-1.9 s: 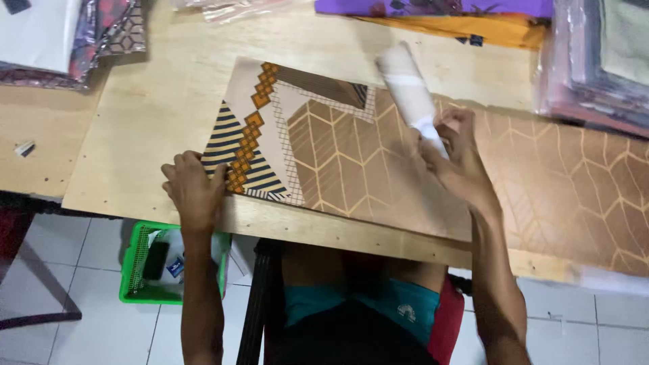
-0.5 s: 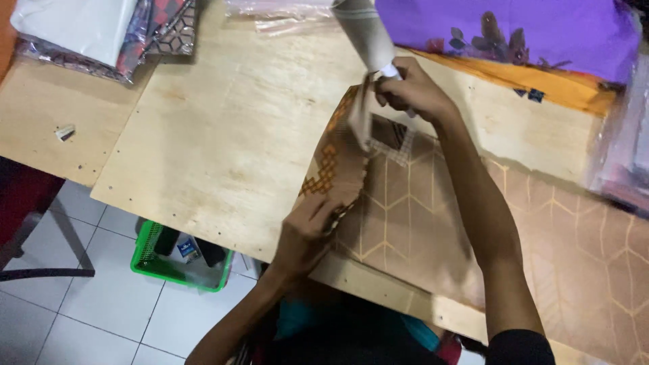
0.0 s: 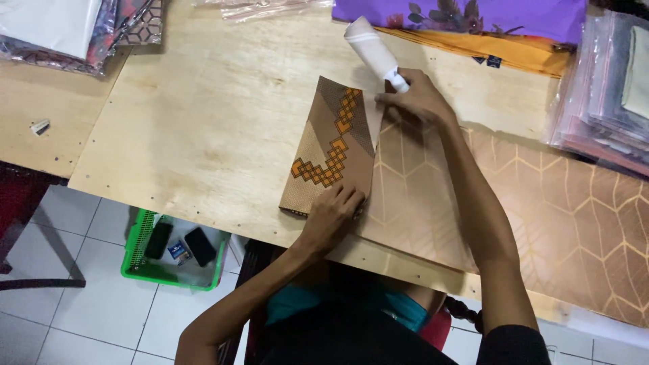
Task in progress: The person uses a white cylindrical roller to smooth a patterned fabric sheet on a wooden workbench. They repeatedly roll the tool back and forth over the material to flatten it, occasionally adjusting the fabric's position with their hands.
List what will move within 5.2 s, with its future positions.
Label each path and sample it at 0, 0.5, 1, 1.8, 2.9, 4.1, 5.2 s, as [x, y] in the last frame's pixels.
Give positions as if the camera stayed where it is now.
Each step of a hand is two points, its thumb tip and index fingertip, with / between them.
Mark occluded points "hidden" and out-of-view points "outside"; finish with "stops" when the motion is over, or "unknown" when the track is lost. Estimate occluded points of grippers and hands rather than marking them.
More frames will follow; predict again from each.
white lint roller: [377, 57] [397, 67] [411, 75] [414, 78] [357, 96] [338, 210] [425, 243]
brown patterned fabric sheet: [507, 198] [513, 201] [524, 208] [524, 207] [498, 200] [516, 229] [510, 219]
left hand: [351, 205]/[358, 199] [366, 218]/[374, 211] [380, 227]/[390, 219] [384, 232]/[400, 223] [361, 210]/[370, 174] [351, 166]/[365, 158] [361, 177]/[372, 164]
right hand: [377, 98]/[384, 91] [406, 110]/[408, 102] [420, 118]/[420, 108] [423, 118]/[427, 111] [381, 114]/[382, 101] [321, 252]/[314, 242] [397, 281]/[387, 281]

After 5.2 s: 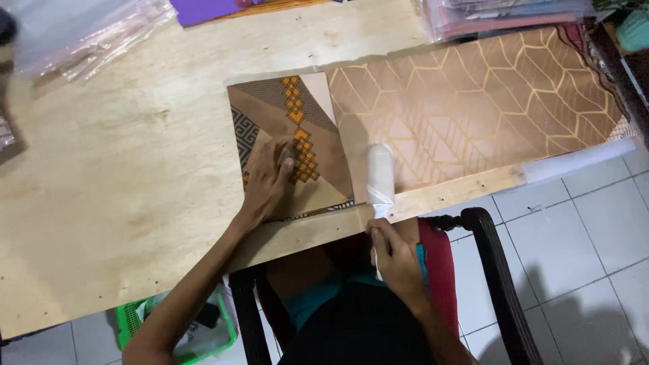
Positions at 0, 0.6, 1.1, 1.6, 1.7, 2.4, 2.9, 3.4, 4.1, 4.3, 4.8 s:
white lint roller: [380, 182] [272, 96] [308, 88] [317, 99] [271, 133] [244, 98] [242, 72] [251, 116] [249, 112] [241, 86] [304, 146]
brown patterned fabric sheet: [431, 120] [429, 117] [424, 113] [423, 114] [419, 115] [412, 125] [414, 116] [416, 124] [419, 125] [420, 127] [426, 121]
left hand: [289, 157]/[294, 140] [268, 112]/[254, 84] [271, 111]/[252, 81] [311, 198]/[308, 155] [321, 225]/[324, 182] [290, 191]/[296, 158] [300, 202]/[302, 165] [312, 233]/[307, 193] [316, 239]/[312, 194] [317, 238]/[312, 194] [349, 247]/[353, 206]
right hand: [375, 229]/[368, 234] [288, 149]/[280, 130] [303, 129]/[302, 124] [345, 130]/[353, 109] [313, 137]/[304, 129] [278, 105]/[276, 91] [272, 79]/[269, 68] [283, 119]/[278, 106] [277, 112]/[273, 105] [270, 88]/[270, 80] [338, 148]/[336, 140]

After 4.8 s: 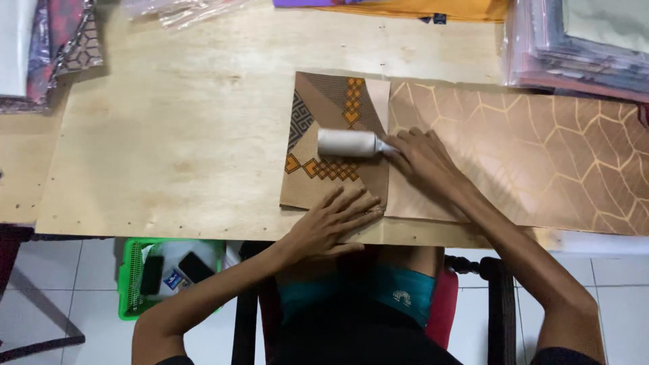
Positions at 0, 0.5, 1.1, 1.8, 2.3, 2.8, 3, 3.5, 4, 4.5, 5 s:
white lint roller: [353, 144] [376, 55] [352, 54] [348, 59] [357, 57] [324, 89] [326, 65] [320, 97] [321, 137] [338, 200] [354, 195]
brown patterned fabric sheet: [482, 154] [486, 154] [488, 154] [489, 148] [498, 150] [480, 147] [478, 145] [476, 150] [489, 155] [488, 167] [491, 164]
left hand: [366, 251]/[383, 215] [371, 229]/[392, 200] [391, 212]/[386, 208] [388, 207]/[393, 200] [398, 209]/[411, 193] [353, 204]/[362, 170] [353, 203]/[364, 168] [348, 183]/[348, 173] [333, 107]/[340, 95] [331, 105]/[334, 91] [347, 178]/[350, 152]
right hand: [385, 155]/[384, 148] [387, 91]/[391, 84] [379, 80]/[380, 77] [376, 84]/[377, 80] [380, 82]/[385, 73] [352, 97]/[355, 89] [355, 76]/[356, 65] [345, 105]/[347, 95] [352, 148]/[351, 140] [374, 238]/[367, 221] [353, 243]/[341, 243]

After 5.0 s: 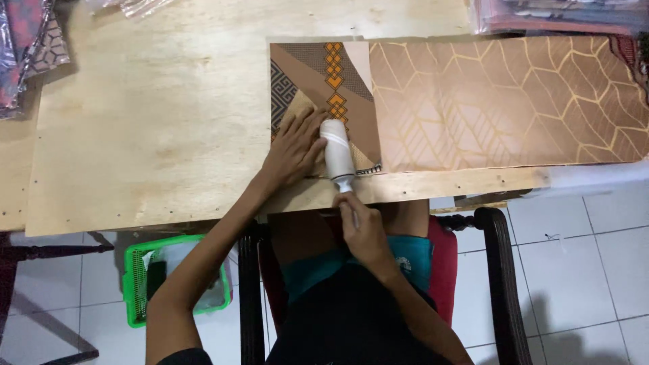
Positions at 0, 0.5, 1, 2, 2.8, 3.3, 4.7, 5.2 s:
white lint roller: [339, 156] [428, 118] [347, 55] [395, 63] [401, 151] [379, 152] [503, 148] [390, 100]
brown patterned fabric sheet: [467, 103] [471, 102] [478, 92] [472, 101] [464, 104] [463, 100] stops
left hand: [329, 140]/[329, 116] [338, 123]/[332, 99] [384, 161]/[391, 129] [348, 69]/[362, 50] [369, 114]/[371, 84] stops
right hand: [344, 203]/[332, 205] [429, 180]/[448, 155] [373, 92]/[370, 69] [429, 96]/[427, 74] [406, 195]/[402, 184] [387, 202]/[377, 201] [488, 192]/[476, 186] [392, 142]/[399, 127]

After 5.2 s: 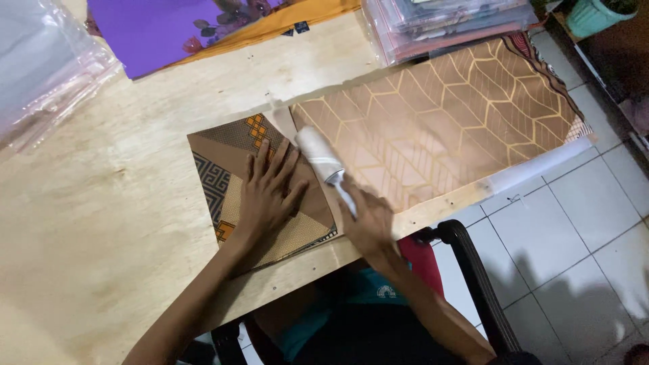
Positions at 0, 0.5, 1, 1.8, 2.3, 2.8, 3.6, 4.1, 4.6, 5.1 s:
white lint roller: [323, 160] [344, 126] [324, 116] [379, 92] [376, 90] [370, 94] [310, 122] [354, 135] [408, 171] [432, 179]
left hand: [307, 182]/[298, 151] [303, 174]/[294, 141] [296, 145]/[275, 110] [296, 143]/[277, 109] [296, 143]/[277, 110] [296, 144]/[276, 110] [298, 143]/[277, 110] [308, 161]/[288, 109] [318, 236]/[314, 156] [323, 235]/[315, 152]
right hand: [338, 200]/[340, 184] [353, 175]/[360, 157] [343, 151]/[346, 135] [381, 134]/[387, 118] [379, 128]/[383, 115] [373, 134]/[376, 119] [329, 161]/[325, 143] [366, 183]/[369, 163] [409, 217]/[418, 200] [431, 227]/[438, 212]

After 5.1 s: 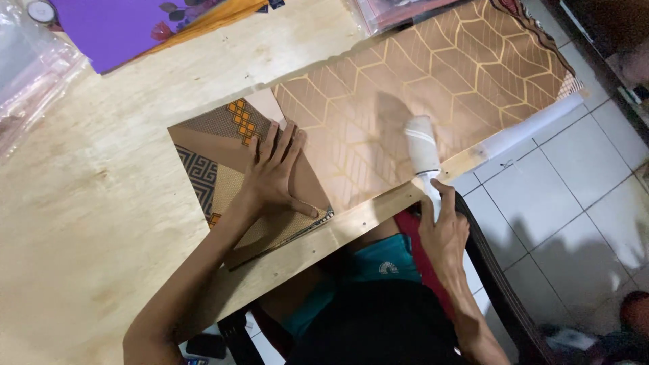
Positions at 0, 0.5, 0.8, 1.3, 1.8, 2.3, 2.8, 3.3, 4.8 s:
white lint roller: [424, 151] [423, 157] [382, 173] [311, 117] [333, 65] [260, 93] [200, 150] [198, 142] [125, 154]
left hand: [318, 219]/[302, 134] [320, 220]/[301, 133] [320, 221]/[301, 133] [313, 200]/[292, 130] [292, 172]/[292, 140] [336, 241]/[339, 193] [310, 237]/[307, 196] [182, 124]/[184, 121] [212, 212]/[208, 214]
right hand: [426, 200]/[432, 184] [427, 205]/[432, 188] [391, 220]/[397, 202] [329, 164]/[328, 145] [353, 111]/[356, 89] [298, 96]/[283, 83] [239, 139]/[233, 128] [229, 138]/[210, 127] [174, 136]/[152, 131]

